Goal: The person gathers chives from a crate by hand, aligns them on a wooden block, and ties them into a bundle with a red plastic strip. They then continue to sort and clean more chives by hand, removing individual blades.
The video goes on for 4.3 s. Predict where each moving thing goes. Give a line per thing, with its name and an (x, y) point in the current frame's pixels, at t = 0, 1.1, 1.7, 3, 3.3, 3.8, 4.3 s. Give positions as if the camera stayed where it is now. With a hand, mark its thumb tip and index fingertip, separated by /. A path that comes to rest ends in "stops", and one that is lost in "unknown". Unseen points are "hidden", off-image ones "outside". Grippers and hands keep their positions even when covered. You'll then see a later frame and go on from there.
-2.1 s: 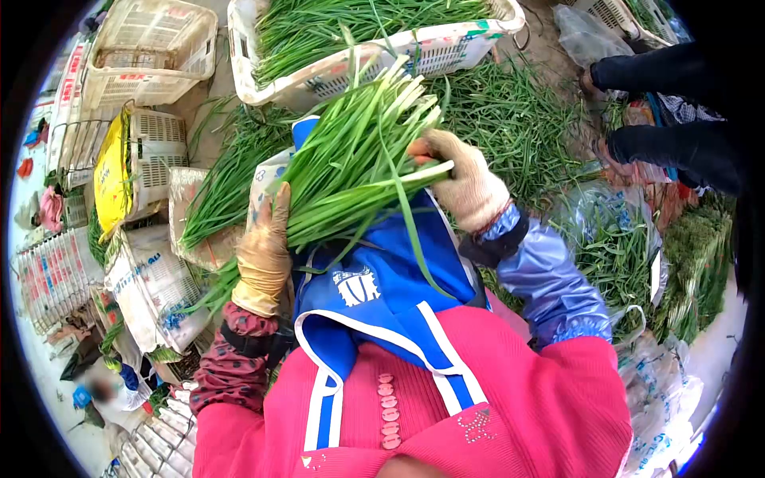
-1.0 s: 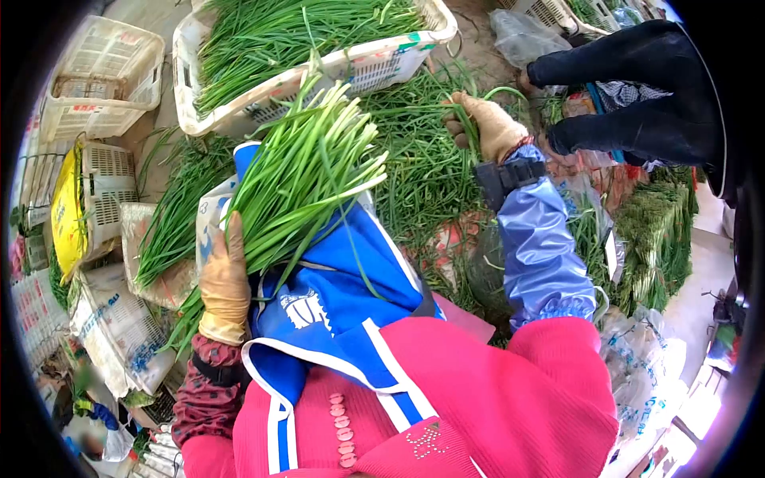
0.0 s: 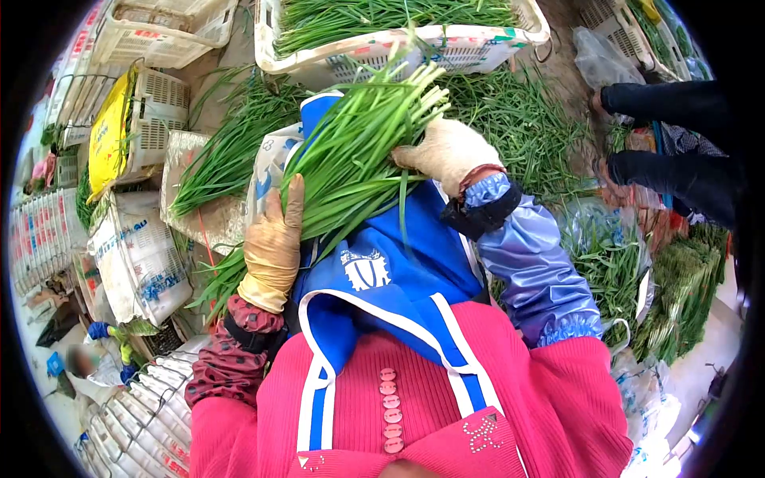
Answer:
bunch of chives: (349, 155) (363, 172) (377, 168) (382, 167) (383, 166) (365, 159) (397, 143)
left hand: (278, 221)/(294, 174) (281, 206)/(324, 167) (279, 196)/(323, 162) (285, 198)/(309, 159) (290, 212)/(312, 157) (287, 198)/(311, 154) (308, 207)/(314, 162)
right hand: (399, 151)/(418, 149) (444, 117)/(451, 117) (443, 76)/(453, 87) (477, 75)/(476, 68) (487, 81)/(477, 63) (464, 243)/(428, 231) (465, 64)/(448, 42)

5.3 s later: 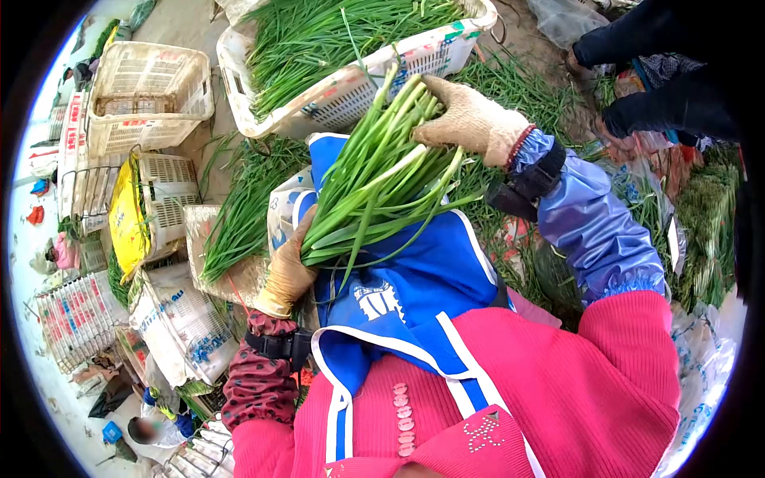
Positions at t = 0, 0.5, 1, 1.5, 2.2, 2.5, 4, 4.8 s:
bunch of chives: (368, 177) (372, 177) (355, 164) (347, 167) (345, 166) (349, 158) (341, 157) (350, 152)
left hand: (328, 252)/(314, 207) (324, 259)/(321, 222) (310, 261)/(314, 228) (312, 257)/(317, 240) (313, 256)/(316, 241) (315, 254)/(320, 231) (309, 256)/(318, 228) (304, 262)/(325, 229)
right hand: (417, 130)/(410, 91) (540, 28)/(526, 15) (407, 80)/(391, 67) (453, 183)/(442, 168) (528, 125)/(531, 110) (445, 214)/(430, 187) (409, 130)/(414, 118) (411, 77)/(398, 62)

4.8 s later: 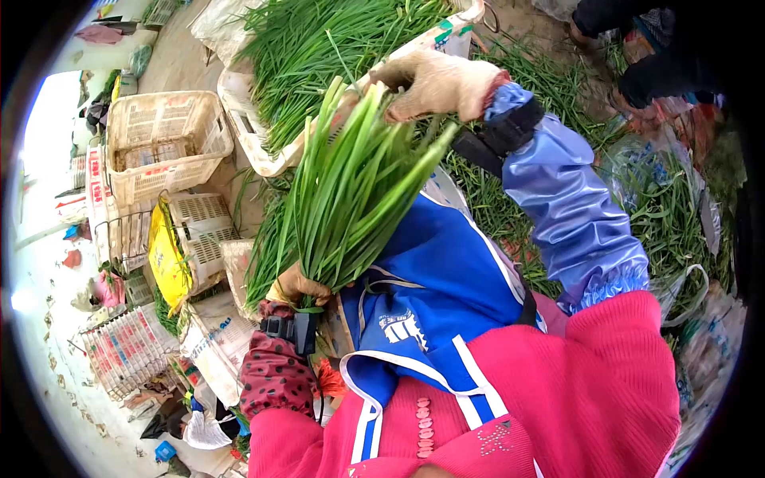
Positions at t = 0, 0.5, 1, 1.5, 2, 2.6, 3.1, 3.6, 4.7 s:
bunch of chives: (350, 191) (348, 186) (322, 159) (399, 240) (414, 239) (390, 244) (386, 238) (393, 236) (397, 240)
left hand: (326, 298)/(345, 262) (320, 294)/(340, 268) (316, 278)/(319, 255) (338, 341)/(332, 290) (404, 272)/(398, 222) (390, 258)/(384, 229) (392, 255)/(367, 226) (400, 253)/(368, 224) (391, 261)/(375, 232)
right hand: (393, 103)/(379, 88) (468, 64)/(466, 61) (384, 82)/(345, 102) (381, 123)/(349, 139) (395, 116)/(374, 131) (425, 254)/(417, 248) (409, 259)/(411, 253) (394, 169)/(403, 143) (443, 193)/(443, 165)

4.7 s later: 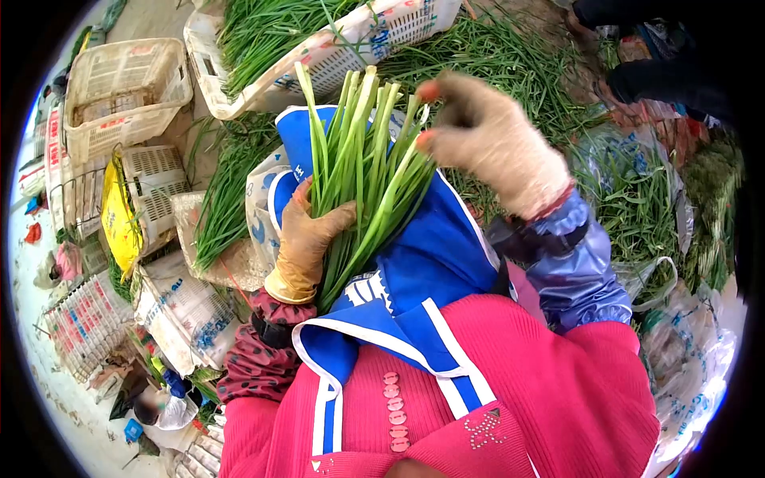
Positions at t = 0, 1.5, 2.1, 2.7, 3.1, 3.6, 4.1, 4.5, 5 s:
bunch of chives: (365, 185) (345, 189) (346, 182) (342, 186) (354, 188) (370, 184) (363, 209) hidden (150, 390)
left hand: (357, 208)/(339, 176) (314, 199)/(324, 177) (317, 197)/(332, 177) (309, 189)/(330, 173) (323, 195)/(333, 175) (345, 221)/(336, 157) (345, 230)/(329, 171) (273, 240)/(220, 198) (86, 386)/(53, 211)
right hand: (430, 130)/(430, 102) (549, 1)/outside (379, 121)/(390, 112) (433, 115)/(409, 93) (441, 110)/(446, 68) (401, 156)/(408, 64) (356, 131)/(358, 91) unknown

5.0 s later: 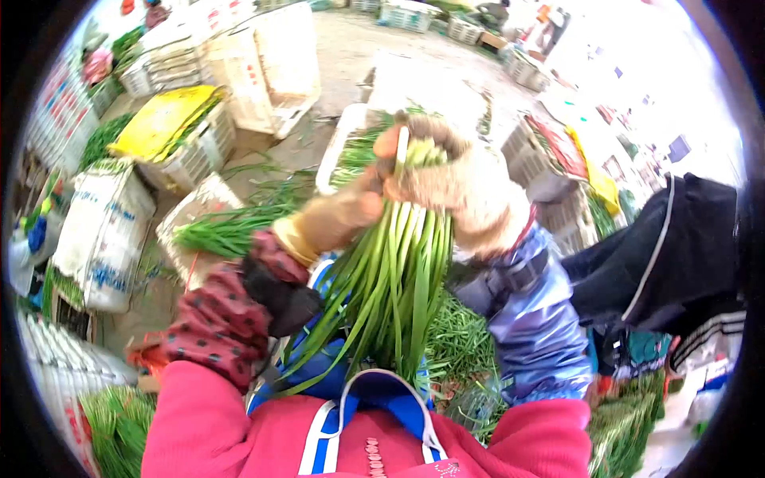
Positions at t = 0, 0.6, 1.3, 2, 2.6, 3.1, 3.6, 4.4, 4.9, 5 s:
bunch of chives: (394, 263) (382, 292) (202, 154) (204, 248) (208, 243) (207, 243) (262, 230) (244, 234) stops
bunch of chives: hidden hidden hidden hidden hidden hidden hidden (385, 143) (384, 139) (394, 128)
left hand: (368, 199)/(418, 161) (388, 258)/(414, 232) (186, 77)/(194, 77) (170, 242)/(182, 234) (205, 255)/(205, 258) (218, 260)/(218, 250) (202, 243)/(215, 255) (203, 252)/(199, 260) stops
right hand: (398, 188)/(384, 139) (360, 204)/(341, 176) (274, 161)/(288, 86) (212, 251)/(202, 232) (201, 244)/(200, 228) (220, 254)/(208, 224) (222, 235)/(213, 217) (355, 160)/(362, 141) (353, 156)/(354, 150) (360, 147)/(359, 134)

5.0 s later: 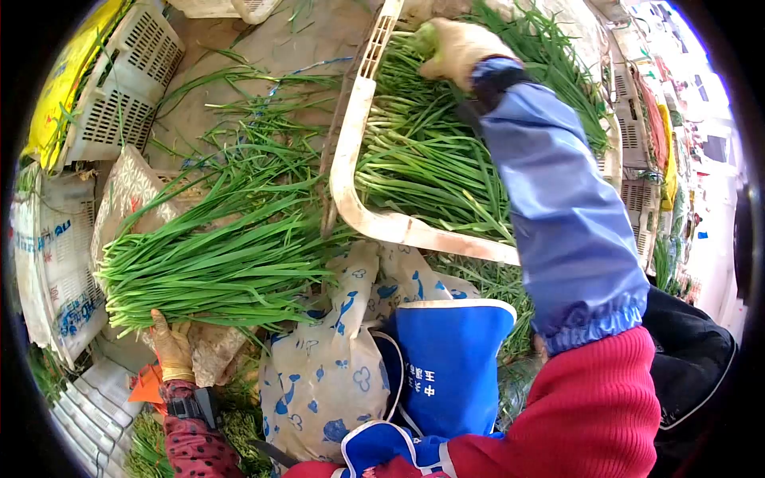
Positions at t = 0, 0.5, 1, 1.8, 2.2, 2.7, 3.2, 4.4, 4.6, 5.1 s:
bunch of chives: (520, 54) (585, 128) (701, 259) outside outside hidden (676, 237) (675, 422) (655, 464) (641, 466)
left hand: (152, 312)/(152, 304) (179, 336)/(163, 327) (166, 339)/(151, 329) outside outside/(606, 471) (682, 399)/(717, 326) (654, 212)/(653, 196) (581, 410)/(577, 386) (579, 414)/(578, 389) (527, 450)/(526, 447)
right hand: (431, 70)/(428, 37) (594, 118)/(603, 76) unknown

